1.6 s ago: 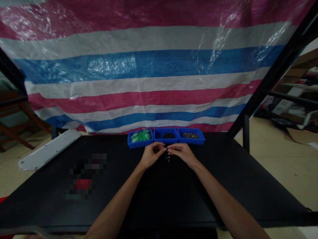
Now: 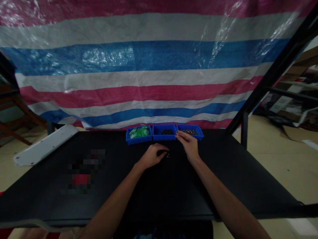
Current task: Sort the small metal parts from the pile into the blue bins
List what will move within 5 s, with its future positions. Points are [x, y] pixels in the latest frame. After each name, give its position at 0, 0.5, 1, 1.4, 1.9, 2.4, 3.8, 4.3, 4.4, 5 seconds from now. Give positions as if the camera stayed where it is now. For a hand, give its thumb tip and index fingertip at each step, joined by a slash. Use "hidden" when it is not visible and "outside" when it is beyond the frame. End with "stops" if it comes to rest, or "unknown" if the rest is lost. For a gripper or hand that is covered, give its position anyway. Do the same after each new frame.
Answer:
left hand: [166, 152]/[170, 151] [163, 151]/[169, 150] [165, 144]/[165, 144] [166, 146]/[166, 148] [167, 157]/[171, 157] [165, 144]/[159, 140] [123, 150]/[119, 146] [162, 144]/[164, 145] [161, 145]/[163, 146] [161, 147]/[162, 148]
right hand: [177, 136]/[177, 131] [180, 136]/[179, 129] [167, 146]/[165, 141] [167, 146]/[166, 143] [181, 135]/[182, 127] [168, 149]/[166, 143] [177, 137]/[179, 126] [170, 142]/[168, 144] [169, 144]/[167, 145] [165, 146]/[167, 150]

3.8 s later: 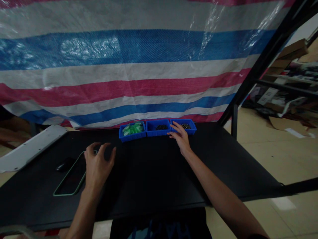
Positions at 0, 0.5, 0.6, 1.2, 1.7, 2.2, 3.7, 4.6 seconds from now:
blue plastic bin: [158, 128] [158, 128] [158, 128] [158, 128] [158, 129] [159, 133] [161, 125] [167, 126]
bunch of small black screws: [161, 127] [161, 127] [161, 127] [161, 127] [161, 129] [161, 134] [162, 159] [162, 159]
left hand: [115, 148]/[111, 144] [156, 140]/[157, 140] [155, 140]/[157, 141] [155, 143]/[156, 143] [149, 136]/[155, 132] [152, 142]/[154, 144] [155, 133]/[159, 132] [162, 132]/[163, 125]
right hand: [170, 132]/[172, 121] [163, 137]/[162, 139] [163, 139]/[161, 141] [159, 141]/[161, 145] [167, 132]/[169, 137] [169, 134]/[172, 134] [180, 136]/[183, 130] [181, 126]/[185, 126]

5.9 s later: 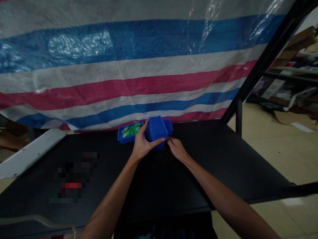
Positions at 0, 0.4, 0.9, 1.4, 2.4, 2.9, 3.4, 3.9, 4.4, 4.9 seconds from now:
blue plastic bin: [129, 134] [129, 134] [129, 134] [129, 134] [125, 135] [134, 136] [139, 135] [161, 131] [141, 130] [123, 126]
blue plastic bin: [158, 132] [166, 127] [162, 120] [186, 128] stops
bunch of green plastic packets: [131, 130] [131, 130] [131, 130] [131, 130] [125, 132] [134, 134] [148, 135] [158, 150] [145, 148] [145, 148]
left hand: [163, 139]/[149, 118] [173, 137]/[159, 113] [169, 131]/[152, 109] [154, 144]/[153, 137] [134, 147]/[135, 149] [143, 145]/[142, 133] [151, 147]/[136, 126] [165, 143]/[153, 120] [143, 133]/[133, 123] [124, 131]/[122, 123]
right hand: [165, 137]/[159, 138] [165, 138]/[160, 141] [167, 136]/[165, 130] [190, 136]/[189, 132] [135, 135]/[134, 136] [150, 143]/[151, 141] [151, 150]/[153, 119] [168, 148]/[165, 134] [168, 142]/[168, 130] [143, 144]/[142, 136]

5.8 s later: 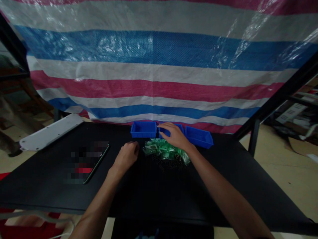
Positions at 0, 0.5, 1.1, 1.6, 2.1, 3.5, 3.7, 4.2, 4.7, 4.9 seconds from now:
left hand: [136, 150]/[139, 151] [173, 157]/[175, 159] [155, 138]/[156, 132] [157, 139]/[159, 135] [158, 143]/[156, 147] [80, 161]/[81, 153] [71, 168]/[81, 163] [70, 172]/[72, 155] [73, 169]/[71, 154] [74, 169]/[72, 155]
right hand: [161, 132]/[155, 128] [186, 138]/[183, 135] [185, 139]/[182, 134] [188, 139]/[186, 132] [173, 148]/[182, 158] [169, 197]/[164, 190] [169, 197]/[164, 189] [170, 196]/[164, 188] [168, 207]/[161, 196] [167, 206]/[160, 196]

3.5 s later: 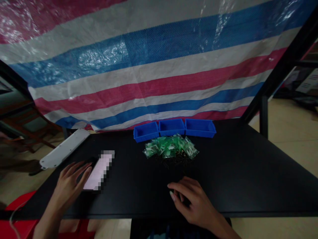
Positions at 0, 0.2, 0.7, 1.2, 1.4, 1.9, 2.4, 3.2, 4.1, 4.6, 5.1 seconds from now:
left hand: [90, 171]/[91, 164] [82, 179]/[91, 172] [83, 182]/[82, 167] [85, 179]/[82, 166] [86, 179]/[83, 166] [87, 179]/[83, 168] [88, 180]/[83, 168] [88, 179]/[83, 168] [85, 178]/[83, 168] unknown
right hand: [174, 194]/[167, 187] [174, 193]/[167, 187] [174, 192]/[168, 186] [174, 203]/[165, 194] stops

